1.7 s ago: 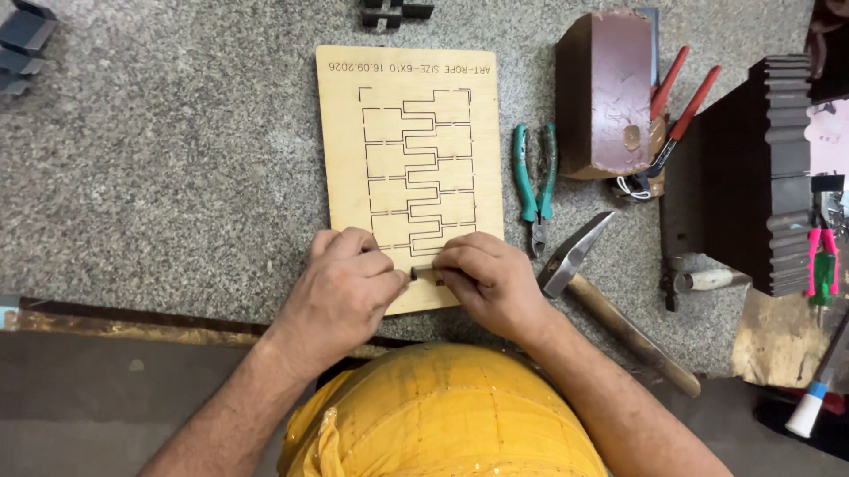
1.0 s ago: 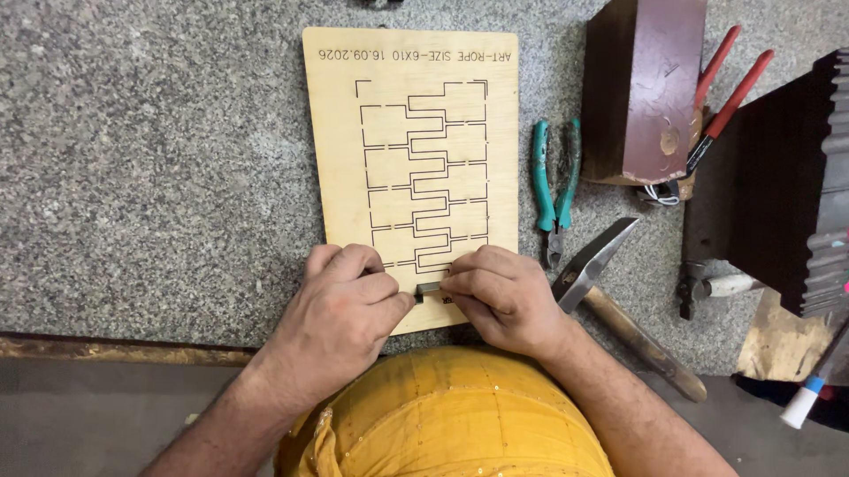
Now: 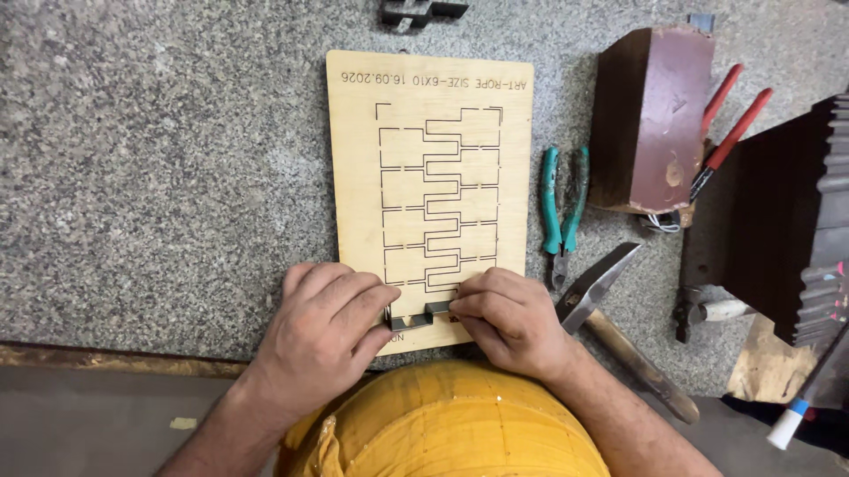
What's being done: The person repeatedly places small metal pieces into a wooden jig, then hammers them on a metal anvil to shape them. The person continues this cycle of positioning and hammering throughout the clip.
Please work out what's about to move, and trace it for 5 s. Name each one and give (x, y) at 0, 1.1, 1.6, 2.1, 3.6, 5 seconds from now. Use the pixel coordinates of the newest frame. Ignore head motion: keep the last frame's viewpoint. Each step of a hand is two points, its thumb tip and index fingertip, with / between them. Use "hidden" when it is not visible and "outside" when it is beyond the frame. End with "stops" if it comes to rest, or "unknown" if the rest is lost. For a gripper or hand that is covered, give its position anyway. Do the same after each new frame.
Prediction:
small bent steel strip: (424, 314) (696, 404) (833, 351) (835, 355) (843, 345) (430, 338)
wooden-handled hammer: (617, 342) (617, 342) (608, 356) outside (810, 448) (636, 352)
left hand: (390, 335)/(394, 293) (675, 380)/(651, 345) (837, 332)/(848, 320) (832, 335)/outside (831, 331)/(836, 320) (414, 364)/(381, 321)
right hand: (459, 318)/(460, 308) (710, 440)/(744, 452) (667, 426)/(684, 406) outside outside (604, 413)/(621, 384)

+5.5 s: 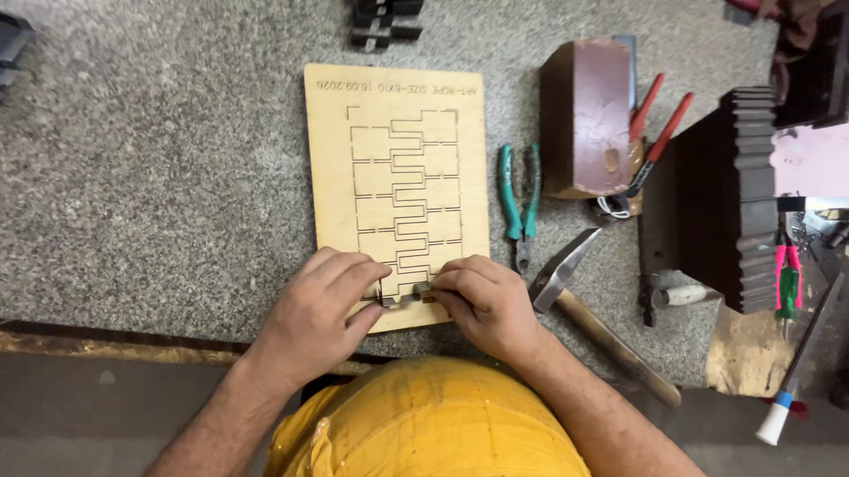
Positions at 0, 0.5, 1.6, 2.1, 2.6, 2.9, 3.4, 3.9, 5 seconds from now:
small bent steel strip: (409, 294) (400, 288) (399, 281) (397, 291) (396, 290) (394, 284) (395, 280) (397, 279) (502, 356)
left hand: (382, 310)/(386, 269) (373, 303)/(379, 260) (372, 293)/(383, 256) (374, 295)/(378, 283) (375, 310)/(381, 256) (373, 300)/(380, 251) (373, 295)/(379, 251) (368, 293)/(382, 245) (469, 401)/(502, 330)
right hand: (436, 291)/(439, 281) (432, 290)/(427, 278) (407, 302)/(414, 265) (406, 305)/(413, 279) (411, 311)/(415, 280) (422, 292)/(418, 275) (422, 289)/(416, 272) (424, 285)/(416, 270) (540, 357)/(549, 348)

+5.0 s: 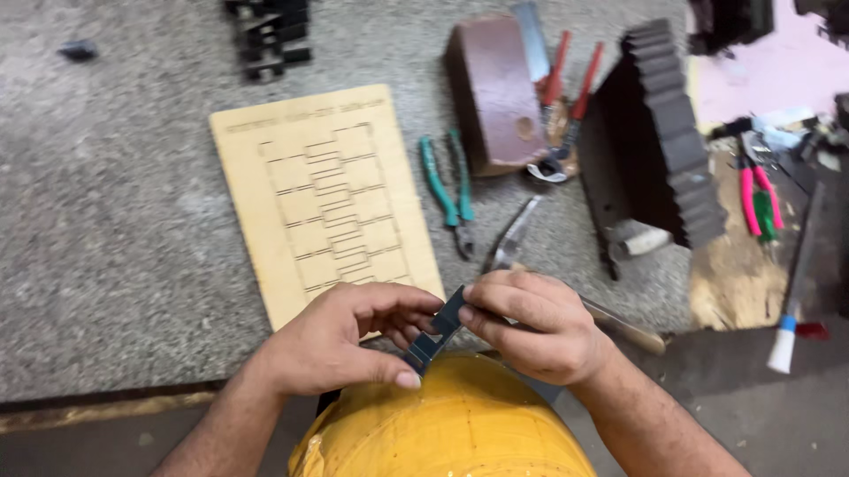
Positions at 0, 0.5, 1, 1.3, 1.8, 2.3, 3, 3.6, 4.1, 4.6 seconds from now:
small bent steel strip: (435, 331) (550, 286) (703, 239) (729, 224) (725, 216) (722, 215) (716, 213) (723, 217) (653, 190) (481, 342)
wooden-handled hammer: (577, 307) (542, 298) (760, 345) (763, 323) (734, 331) (711, 326) (693, 330) (706, 324) (659, 330) (547, 281)
left hand: (413, 382)/(442, 306) (551, 336)/(551, 265) (706, 283)/(702, 227) (730, 254)/(729, 207) (725, 250)/(724, 206) (725, 248)/(722, 205) (715, 247)/(718, 207) (725, 245)/(725, 208) (661, 252)/(640, 181) (438, 353)/(472, 322)
right hand: (466, 324)/(469, 313) (585, 337)/(605, 309) (774, 416)/(776, 378) (783, 408)/(802, 357) (764, 402)/(818, 363) (749, 406)/(792, 370) (741, 409)/(780, 373) (754, 400)/(806, 360) (735, 395)/(773, 358) (573, 348)/(578, 309)

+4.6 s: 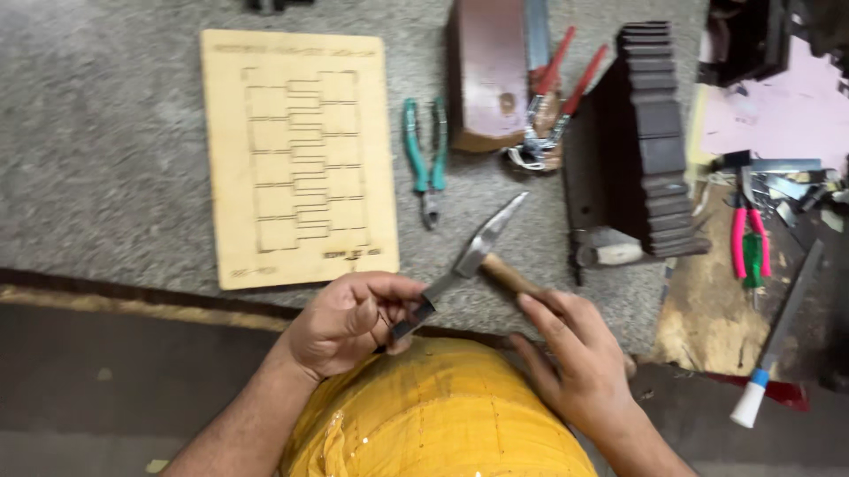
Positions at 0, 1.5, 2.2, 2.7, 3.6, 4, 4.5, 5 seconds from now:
small bent steel strip: (418, 311) (287, 243) (294, 237) (295, 237) (374, 221) (506, 233) (646, 170) (654, 168)
wooden-handled hammer: (515, 281) (555, 299) (555, 299) (555, 299) (555, 299) (530, 297) (579, 367) (731, 262)
left hand: (367, 307)/(417, 293) (271, 259)/(269, 219) (276, 258)/(272, 207) (278, 255)/(275, 205) (359, 256)/(360, 223) (492, 238)/(496, 227) (631, 175)/(625, 162) (640, 174)/(637, 162)
right hand: (513, 341)/(522, 298) (322, 243)/(309, 227) (325, 234)/(316, 227) (328, 235)/(314, 228) (381, 257)/(387, 246) (538, 315)/(571, 288) (605, 397)/(633, 374) (727, 313)/(769, 256)

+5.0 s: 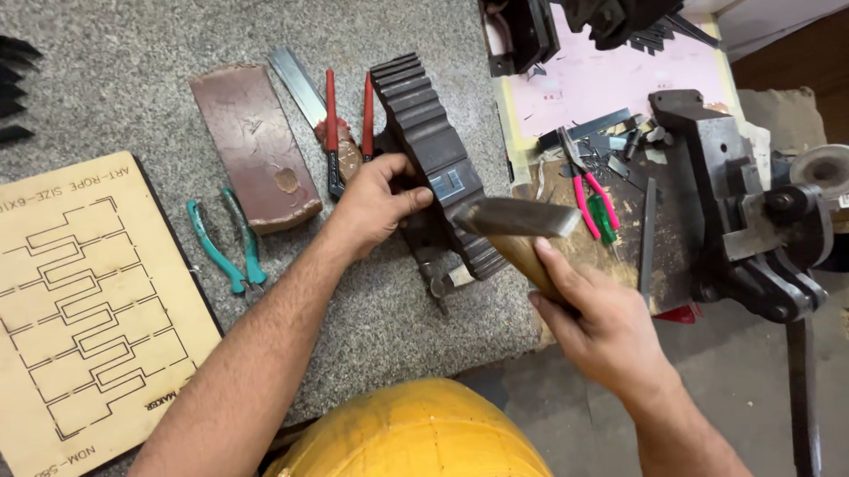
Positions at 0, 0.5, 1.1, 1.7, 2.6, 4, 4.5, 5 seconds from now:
small bent steel strip: (442, 186) (422, 187) (441, 200) (277, 327) (92, 439) (87, 421) (92, 425) (100, 434)
wooden-handled hammer: (528, 254) (491, 215) (537, 289) (387, 345) (408, 340) stops
left hand: (431, 196)/(426, 184) (435, 199)/(430, 185) (428, 210)/(420, 209) (259, 338)/(276, 332) outside (69, 447)/(40, 408) (74, 452)/(50, 411) outside/(37, 417)
right hand: (536, 308)/(542, 247) (520, 253)/(491, 192) (531, 341)/(538, 285) (393, 387)/(394, 352) (136, 418)/(118, 408) (138, 401)/(106, 395) (135, 407)/(107, 400) (175, 413)/(151, 383)

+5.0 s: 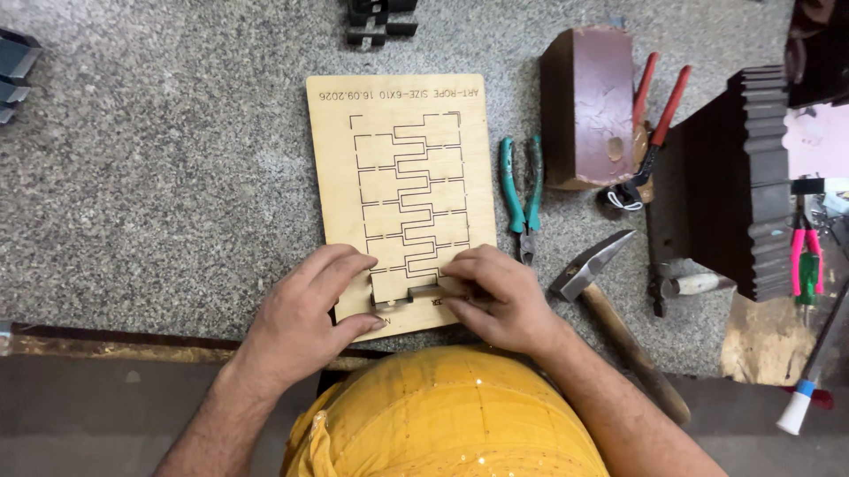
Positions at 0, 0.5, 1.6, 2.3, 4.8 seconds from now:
small bent steel strip: (403, 297) (414, 290) (407, 298) (339, 58) (339, 41)
left hand: (379, 328)/(370, 263) (399, 304)/(400, 303) (399, 309)/(405, 315) (331, 62)/(327, 56) unknown
right hand: (452, 304)/(450, 272) (481, 329)/(486, 291) (478, 327)/(483, 297) (474, 331)/(479, 298) outside

